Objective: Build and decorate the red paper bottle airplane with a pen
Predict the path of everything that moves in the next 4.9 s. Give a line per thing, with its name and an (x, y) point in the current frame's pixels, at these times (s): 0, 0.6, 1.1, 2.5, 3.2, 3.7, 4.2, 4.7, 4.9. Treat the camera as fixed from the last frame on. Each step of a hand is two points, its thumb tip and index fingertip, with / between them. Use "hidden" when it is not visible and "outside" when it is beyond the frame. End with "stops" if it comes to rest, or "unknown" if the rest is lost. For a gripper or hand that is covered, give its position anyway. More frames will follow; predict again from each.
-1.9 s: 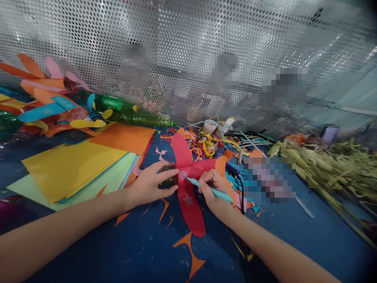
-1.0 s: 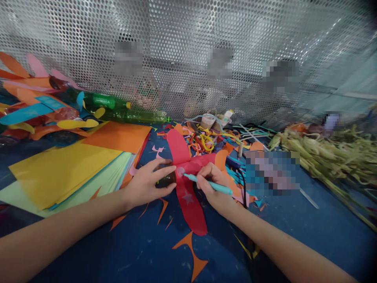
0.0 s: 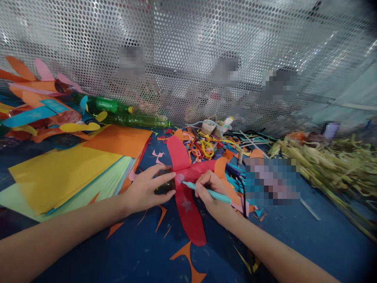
light blue pen: (207, 191) (206, 191) (207, 190) (217, 177) (213, 178) (212, 178) (213, 177) stops
right hand: (196, 182)/(201, 189) (194, 183)/(200, 189) (196, 181)/(201, 187) (202, 169)/(207, 172) (201, 170)/(210, 178) (200, 169)/(209, 178) (201, 170)/(209, 178) stops

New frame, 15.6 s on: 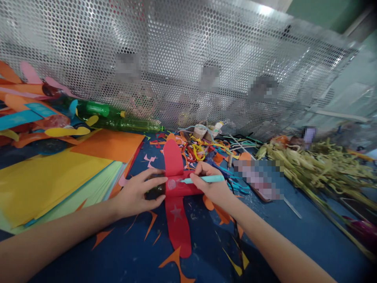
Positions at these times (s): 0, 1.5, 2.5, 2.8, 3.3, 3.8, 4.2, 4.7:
light blue pen: (203, 179) (204, 180) (205, 179) (204, 178) (205, 179) (210, 172) (221, 178) (231, 165)
right hand: (190, 175)/(198, 179) (191, 174)/(198, 178) (194, 174)/(201, 179) (193, 175)/(200, 177) (194, 175)/(201, 179) (201, 162)/(203, 172) (216, 163)/(211, 172) (230, 152)/(220, 158)

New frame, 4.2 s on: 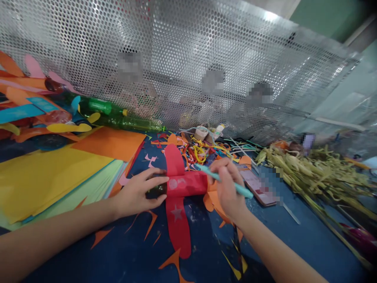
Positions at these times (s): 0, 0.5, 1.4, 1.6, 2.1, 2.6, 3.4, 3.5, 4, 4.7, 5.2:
red paper bottle airplane: (178, 186) (178, 184) (179, 195) stops
light blue pen: (224, 181) (234, 168) (208, 206) (208, 206) (209, 206) (209, 206) (209, 204) (209, 205) (210, 204) stops
left hand: (162, 193)/(170, 181) (162, 190)/(169, 179) (163, 201)/(171, 188) stops
right hand: (219, 166)/(213, 174) (233, 155)/(222, 161) (199, 200)/(206, 206) (199, 201)/(206, 207) (200, 200)/(208, 205) (199, 198)/(206, 205) (200, 196)/(205, 204) (199, 198)/(205, 204) (201, 196)/(207, 202) (201, 196)/(207, 203) (202, 193)/(210, 202)

